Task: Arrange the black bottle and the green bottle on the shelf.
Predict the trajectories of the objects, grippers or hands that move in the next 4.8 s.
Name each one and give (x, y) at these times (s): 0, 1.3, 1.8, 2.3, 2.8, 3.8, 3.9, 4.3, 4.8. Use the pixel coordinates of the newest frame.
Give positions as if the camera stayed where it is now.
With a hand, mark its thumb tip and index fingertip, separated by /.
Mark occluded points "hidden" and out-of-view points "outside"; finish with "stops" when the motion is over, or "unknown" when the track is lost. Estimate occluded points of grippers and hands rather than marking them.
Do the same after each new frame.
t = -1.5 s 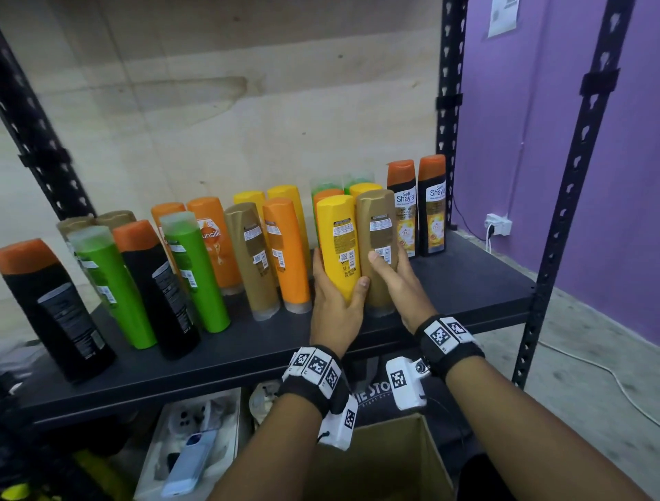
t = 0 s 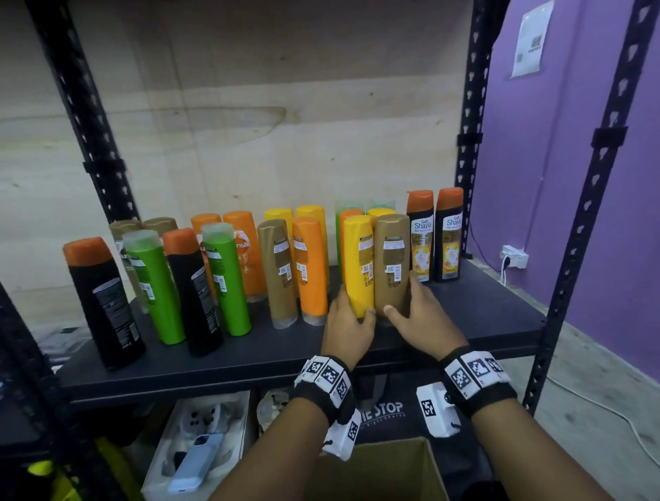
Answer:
black bottle with orange cap: (104, 302) (104, 302) (101, 298) (108, 299) (110, 302) (172, 281) (198, 277) (306, 266) (417, 270)
black bottle with orange cap: (193, 292) (193, 292) (190, 289) (191, 287) (189, 288) (252, 286) (265, 284) (367, 280) (507, 278)
left hand: (372, 305)/(352, 282) (166, 313)/(164, 328) (105, 320)/(75, 313) (127, 336)/(97, 324) (130, 313)/(103, 309) (200, 306)/(188, 298) (225, 304)/(214, 291) (331, 295)/(320, 275) (445, 296)/(433, 280)
right hand: (385, 306)/(407, 271) (220, 310)/(220, 315) (179, 324)/(208, 284) (186, 328)/(208, 295) (178, 335)/(205, 296) (234, 296)/(253, 270) (253, 294)/(267, 268) (358, 286)/(369, 260) (498, 278)/(504, 262)

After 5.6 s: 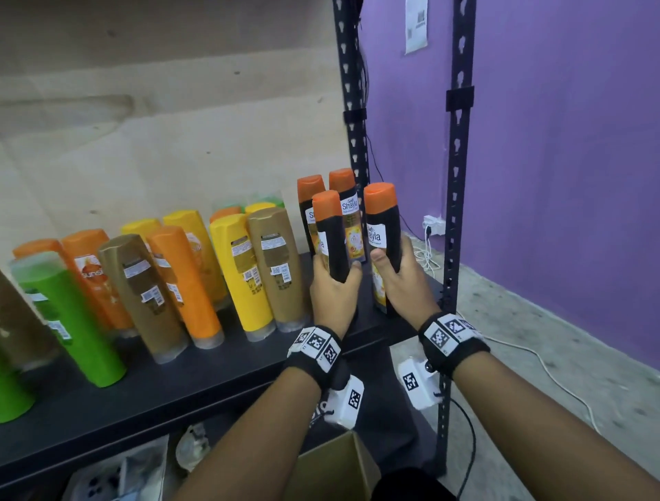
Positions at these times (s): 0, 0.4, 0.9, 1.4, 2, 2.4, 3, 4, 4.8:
black bottle with orange cap: (332, 244) (334, 240) (336, 243) (346, 248) (347, 249) (346, 249) (347, 251) (328, 228) (323, 226)
black bottle with orange cap: (384, 243) (379, 237) (382, 240) (383, 240) (383, 241) (385, 241) (385, 241) (360, 224) (352, 219)
left hand: (356, 262)/(337, 251) (354, 251)/(331, 249) (330, 254)/(331, 248) (366, 261)/(346, 254) (365, 264)/(350, 259) (364, 272)/(338, 265) (365, 264)/(319, 210) (347, 258)/(309, 228) (343, 253)/(306, 227)
right hand: (374, 245)/(381, 229) (373, 241)/(376, 227) (395, 237)/(385, 242) (398, 234)/(380, 231) (398, 237)/(386, 236) (388, 239)/(392, 230) (374, 257)/(390, 214) (353, 243)/(371, 214) (345, 239)/(362, 209)

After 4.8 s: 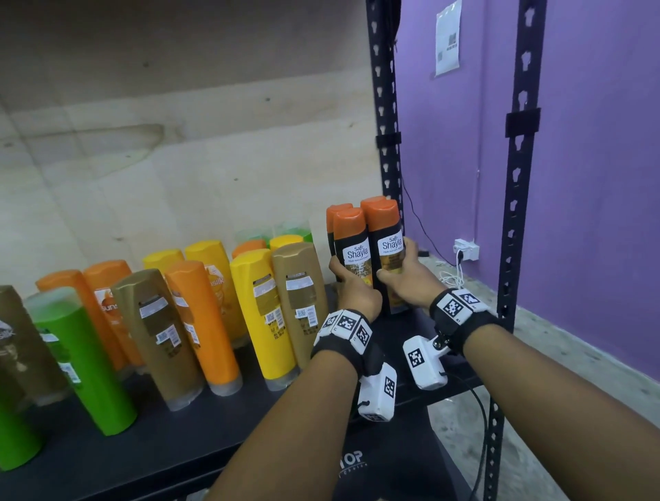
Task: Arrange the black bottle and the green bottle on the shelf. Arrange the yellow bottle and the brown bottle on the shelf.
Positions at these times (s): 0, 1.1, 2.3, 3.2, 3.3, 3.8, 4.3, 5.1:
yellow bottle: (264, 317) (264, 317) (264, 316) (195, 353) (195, 354) (194, 359) (211, 349) (332, 318)
brown bottle: (302, 304) (302, 304) (305, 313) (254, 328) stops
black bottle with orange cap: (387, 252) (369, 271) stops
yellow bottle: (286, 241) (286, 241) (286, 241) (286, 241) (286, 241) (297, 297) (300, 295) (375, 296)
left hand: (374, 289)/(334, 258) (377, 332)/(376, 335) (277, 347)/(258, 338) (220, 379)/(194, 360) (219, 379)/(194, 360) (219, 381)/(191, 362) (232, 373)/(210, 351) (348, 343)/(326, 319)
right hand: (378, 272)/(396, 239) (397, 310)/(407, 318) (308, 340)/(323, 305) (262, 352)/(277, 322) (261, 352)/(277, 322) (303, 319)/(321, 295) (297, 320)/(314, 294) (376, 326)/(388, 299)

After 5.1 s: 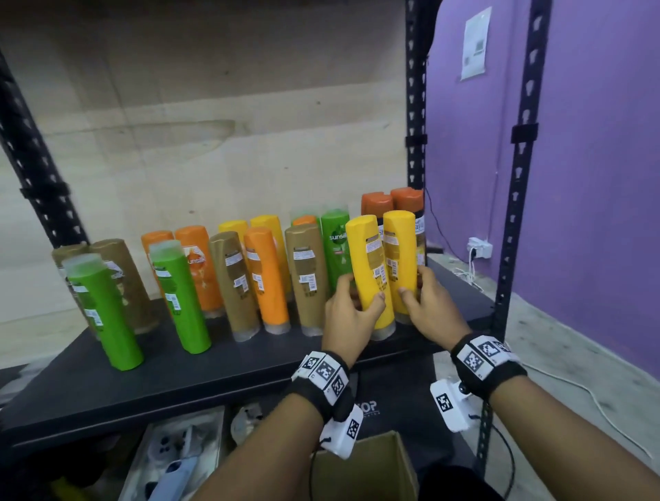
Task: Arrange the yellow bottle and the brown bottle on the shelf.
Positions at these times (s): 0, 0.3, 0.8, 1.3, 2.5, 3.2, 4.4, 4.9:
yellow bottle: (370, 274) (402, 264) (407, 252) (407, 252) (394, 266) stops
brown bottle: (308, 279) (308, 279) (308, 279) (308, 279) (308, 279) (299, 281) (253, 300) (224, 303)
yellow bottle: (401, 263) (431, 257) (444, 249) stops
orange bottle: (304, 220) (304, 220) (304, 220) (304, 220) (304, 220) (304, 220) (305, 274) (268, 290)
left hand: (381, 293)/(364, 275) (410, 285)/(391, 265) (416, 294)/(395, 283) (414, 299)/(400, 298) (313, 300)/(303, 303) (310, 298)/(291, 281) (269, 318)/(247, 298) (240, 323)/(217, 303)
right hand: (401, 287)/(411, 268) (429, 282)/(440, 264) (442, 280)/(457, 263) (439, 289)/(457, 268) (362, 313)/(367, 316) (331, 290)/(336, 280) (301, 298)/(320, 272) (268, 316)/(286, 280)

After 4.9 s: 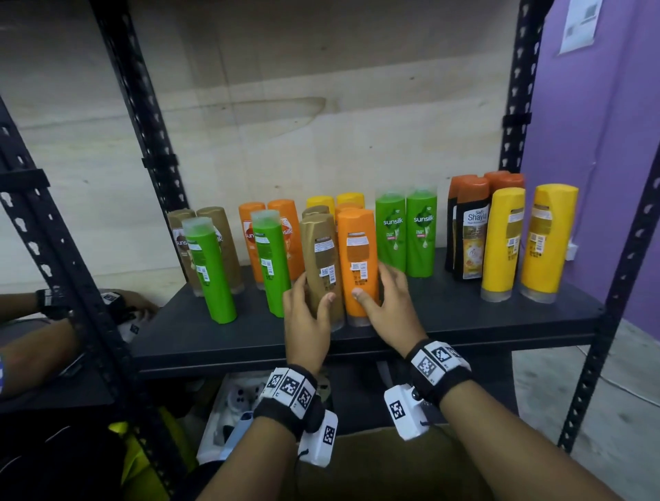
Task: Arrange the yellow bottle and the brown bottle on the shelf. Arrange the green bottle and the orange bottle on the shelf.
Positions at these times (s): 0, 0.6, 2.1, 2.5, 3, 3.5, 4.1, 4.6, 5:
green bottle: (210, 271) (210, 271) (210, 271) (210, 271) (209, 270) (216, 270) (212, 281) (212, 277) (217, 286)
green bottle: (272, 262) (272, 262) (272, 262) (272, 262) (271, 256) (282, 257) (270, 273) (268, 272) (281, 276)
left hand: (329, 293)/(307, 272) (341, 282)/(307, 262) (315, 293)/(311, 293) (260, 282)/(255, 293) (202, 269)/(182, 260) (224, 273)/(193, 260) (218, 287)/(196, 269) (228, 278)/(204, 270) (237, 283)/(223, 276)
right hand: (355, 290)/(373, 257) (355, 266)/(364, 243) (359, 275)/(362, 269) (288, 275)/(297, 285) (248, 284)/(258, 234) (259, 270)/(295, 236) (246, 291)/(264, 273) (240, 288)/(246, 271) (250, 290)/(253, 284)

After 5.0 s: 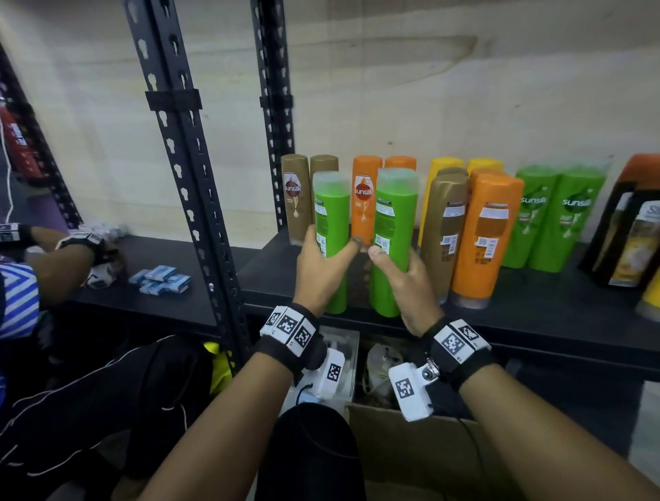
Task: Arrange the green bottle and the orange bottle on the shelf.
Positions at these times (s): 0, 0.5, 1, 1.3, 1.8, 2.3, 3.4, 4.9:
green bottle: (332, 238) (431, 241) (566, 259) (584, 264) (577, 242) (574, 240) (582, 244) (580, 242)
green bottle: (393, 240) (500, 235) (630, 262) (650, 279) (612, 253) (606, 253) (595, 253) (601, 253)
left hand: (358, 239)/(341, 229) (449, 243)/(431, 224) (577, 260)/(547, 234) (596, 268)/(561, 241) (578, 269)/(552, 243) (573, 270)/(529, 240) (576, 272)/(537, 249) (562, 280)/(527, 235)
right hand: (373, 248)/(371, 243) (479, 242)/(473, 230) (621, 267)/(615, 252) outside/(643, 260) (615, 256)/(616, 243) (645, 258)/(620, 240) (606, 271)/(589, 258) (618, 264)/(612, 252)

